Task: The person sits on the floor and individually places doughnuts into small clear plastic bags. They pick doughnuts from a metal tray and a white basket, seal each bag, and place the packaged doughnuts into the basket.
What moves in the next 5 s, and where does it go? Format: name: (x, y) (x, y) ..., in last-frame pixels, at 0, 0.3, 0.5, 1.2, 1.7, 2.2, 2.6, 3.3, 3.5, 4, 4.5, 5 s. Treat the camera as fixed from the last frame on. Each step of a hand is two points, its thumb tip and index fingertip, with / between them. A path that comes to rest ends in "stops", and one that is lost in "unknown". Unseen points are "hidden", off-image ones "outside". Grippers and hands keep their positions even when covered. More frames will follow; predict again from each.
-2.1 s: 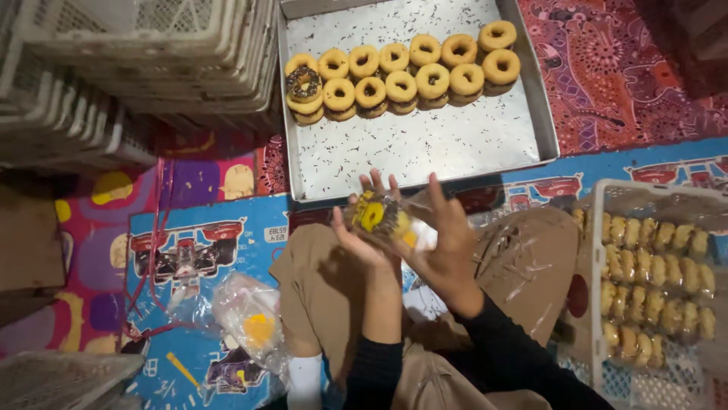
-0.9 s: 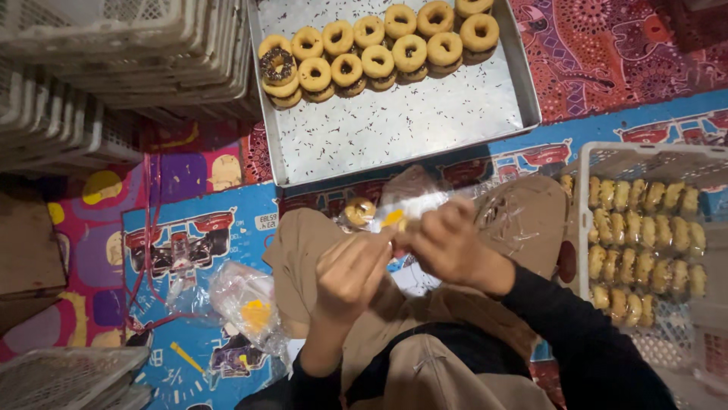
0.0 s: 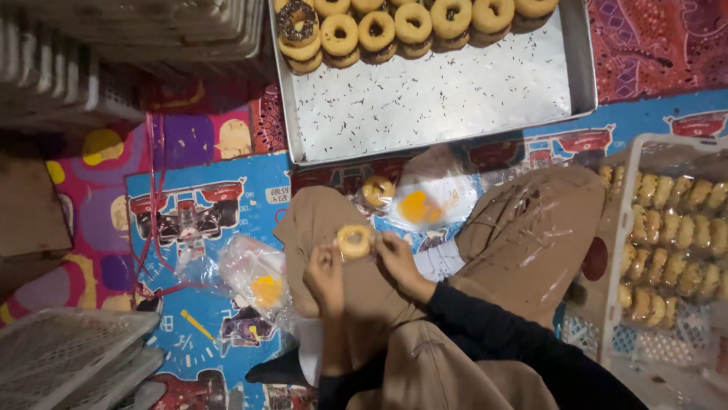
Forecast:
chocolate sprinkle doughnut: (354, 240) (387, 199) (396, 190) outside (706, 291) hidden hidden hidden hidden hidden hidden hidden
clear plastic bag with yellow logo: (355, 243) (387, 200) (395, 192) outside (706, 291) hidden hidden hidden hidden hidden hidden hidden
doughnut in clear bag: (378, 191) (378, 191) (396, 197) outside (703, 290) hidden hidden hidden hidden hidden hidden hidden
chocolate sprinkle doughnut: (297, 22) (297, 22) (297, 22) (297, 22) (297, 22) (297, 22) (297, 22) (297, 22) (297, 22) (307, 21) (343, 174) (382, 189)
clear plastic bag with yellow logo: hidden hidden hidden hidden hidden hidden (423, 197) (413, 194) (434, 203) (256, 184) (288, 168) (383, 200)
left hand: (339, 241)/(337, 248) (383, 184)/(370, 187) (394, 178)/(388, 189) (525, 227)/(521, 195) (420, 199)/(431, 192) (411, 217)/(403, 206) (424, 213)/(405, 199) (416, 198)/(398, 188) (451, 209)/(454, 198) (231, 189)/(241, 180) (268, 172)/(277, 154) (364, 191)/(343, 164)
right hand: (372, 241)/(374, 249) (393, 192)/(401, 199) (395, 187)/(409, 187) (722, 310)/outside (710, 286)/outside (435, 195)/(440, 184) (422, 204)/(424, 192) (426, 201)/(426, 198) (447, 224)/(441, 206) (291, 48)/(320, 2) (346, 187)/(372, 105) (392, 214)/(407, 162)

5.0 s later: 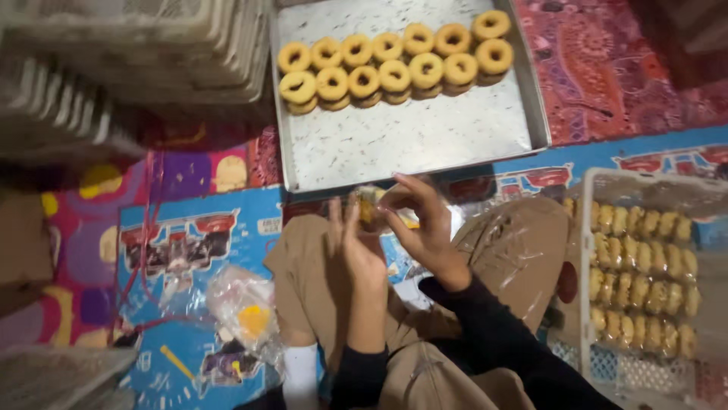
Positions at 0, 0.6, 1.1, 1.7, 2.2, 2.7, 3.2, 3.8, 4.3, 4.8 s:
chocolate sprinkle doughnut: (367, 210) (437, 245) (379, 245) (357, 241) (362, 218) stops
clear plastic bag with yellow logo: (367, 210) (442, 249) (381, 233) (355, 243) (362, 218) stops
chocolate sprinkle doughnut: (332, 83) (332, 83) (332, 83) (332, 83) (332, 83) (332, 83) (341, 108) (350, 229) (389, 239) (425, 259)
clear plastic bag with yellow logo: hidden hidden hidden (415, 238) (386, 230) (344, 208) (283, 212) (338, 224) (386, 240) (421, 262)
left hand: (352, 211)/(334, 190) (436, 262)/(428, 255) (357, 200)/(357, 198) (342, 245)/(338, 248) (387, 227)/(377, 222) (302, 205)/(304, 189) (254, 216)/(270, 205) (326, 214)/(316, 189) (373, 229)/(363, 211) (420, 275)/(412, 269)
right hand: (375, 222)/(386, 175) (440, 276)/(443, 263) (416, 236)/(402, 219) (403, 235)/(407, 230) (395, 230)/(390, 224) (369, 223)/(353, 204) (338, 130)/(342, 90) (368, 235)/(368, 179) (400, 249)/(391, 211) (433, 289)/(428, 279)

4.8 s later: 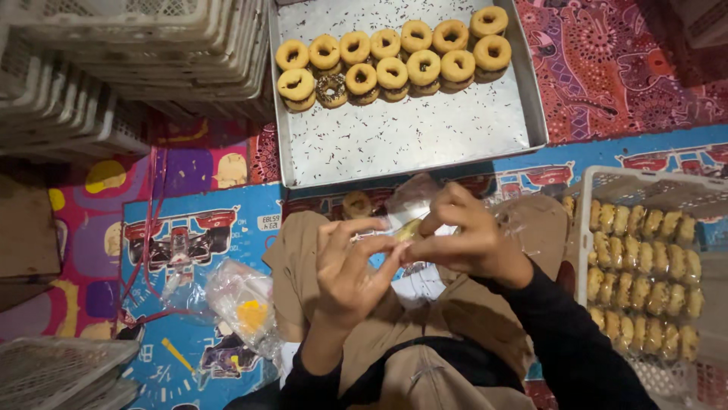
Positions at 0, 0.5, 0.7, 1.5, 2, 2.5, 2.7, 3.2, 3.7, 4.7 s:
chocolate sprinkle doughnut: (409, 231) (357, 232) (338, 210) (360, 196) stops
clear plastic bag with yellow logo: (405, 233) (356, 222) (338, 210) (360, 196) stops
chocolate sprinkle doughnut: (361, 77) (361, 77) (361, 77) (361, 77) (361, 77) (347, 85) (341, 176) (367, 217) (406, 207) (339, 238)
clear plastic bag with yellow logo: hidden hidden hidden (384, 208) (330, 178) (282, 185) (309, 181) (367, 217) (405, 210) (340, 241)
left hand: (404, 247)/(395, 241) (328, 191)/(329, 195) (319, 210)/(316, 211) (378, 204)/(362, 196) (296, 176)/(313, 166) (249, 188)/(263, 171) (285, 182)/(295, 160) (353, 206)/(341, 192) (410, 231)/(403, 229) (328, 244)/(325, 249)
right hand: (419, 263)/(415, 253) (398, 219)/(388, 200) (359, 207)/(357, 212) (404, 221)/(406, 220) (355, 188)/(338, 173) (348, 105)/(355, 60) (350, 199)/(380, 134) (379, 206)/(377, 167) (423, 239)/(420, 225) (354, 236)/(357, 243)

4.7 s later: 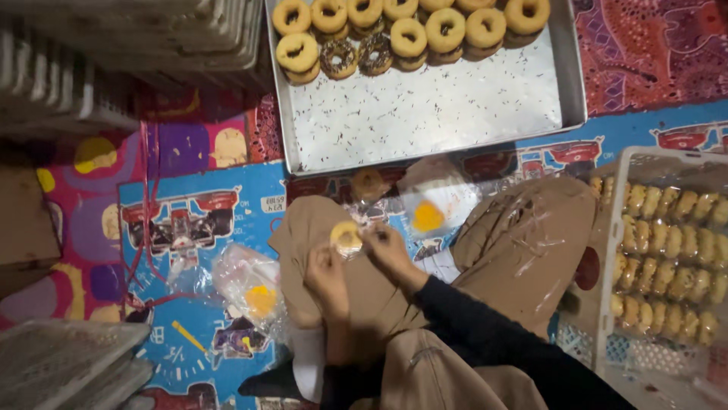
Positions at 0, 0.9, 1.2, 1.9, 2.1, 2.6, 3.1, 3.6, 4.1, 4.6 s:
chocolate sprinkle doughnut: hidden (618, 275) (607, 344) hidden hidden hidden hidden hidden hidden hidden
clear plastic bag with yellow logo: hidden (618, 275) (607, 344) hidden hidden hidden hidden hidden hidden hidden
chocolate sprinkle doughnut: (367, 184) (620, 273) (611, 341) hidden hidden hidden hidden hidden hidden hidden
clear plastic bag with yellow logo: (367, 184) (620, 273) (611, 341) hidden hidden hidden hidden hidden hidden hidden
chocolate sprinkle doughnut: (347, 237) (632, 270) (619, 339) hidden hidden hidden hidden hidden hidden hidden
clear plastic bag with yellow logo: (348, 239) (630, 270) (619, 339) hidden hidden hidden hidden hidden hidden hidden
clear plastic bag with yellow logo: hidden hidden hidden hidden hidden (427, 211) (417, 227) (441, 178) (521, 194) (412, 204)
clear plastic bag with yellow logo: hidden hidden hidden hidden hidden hidden (417, 231) (436, 178) (423, 239) (428, 212)
left hand: (335, 244)/(332, 249) (485, 235)/(492, 215) (466, 222)/(482, 216) (411, 209)/(429, 211) (427, 231)/(435, 230) (368, 292)/(372, 281) (391, 237)/(381, 224) (438, 216)/(431, 191) (408, 219)/(410, 215) (371, 201)/(386, 176)
right hand: (362, 233)/(365, 240) (579, 278)/(601, 257) (594, 345)/(630, 341) (616, 329)/(609, 326) (678, 315)/(678, 303) (425, 193)/(424, 188) (425, 232)/(422, 229) (451, 218)/(441, 192) (513, 220)/(509, 197) (428, 250)/(417, 224)

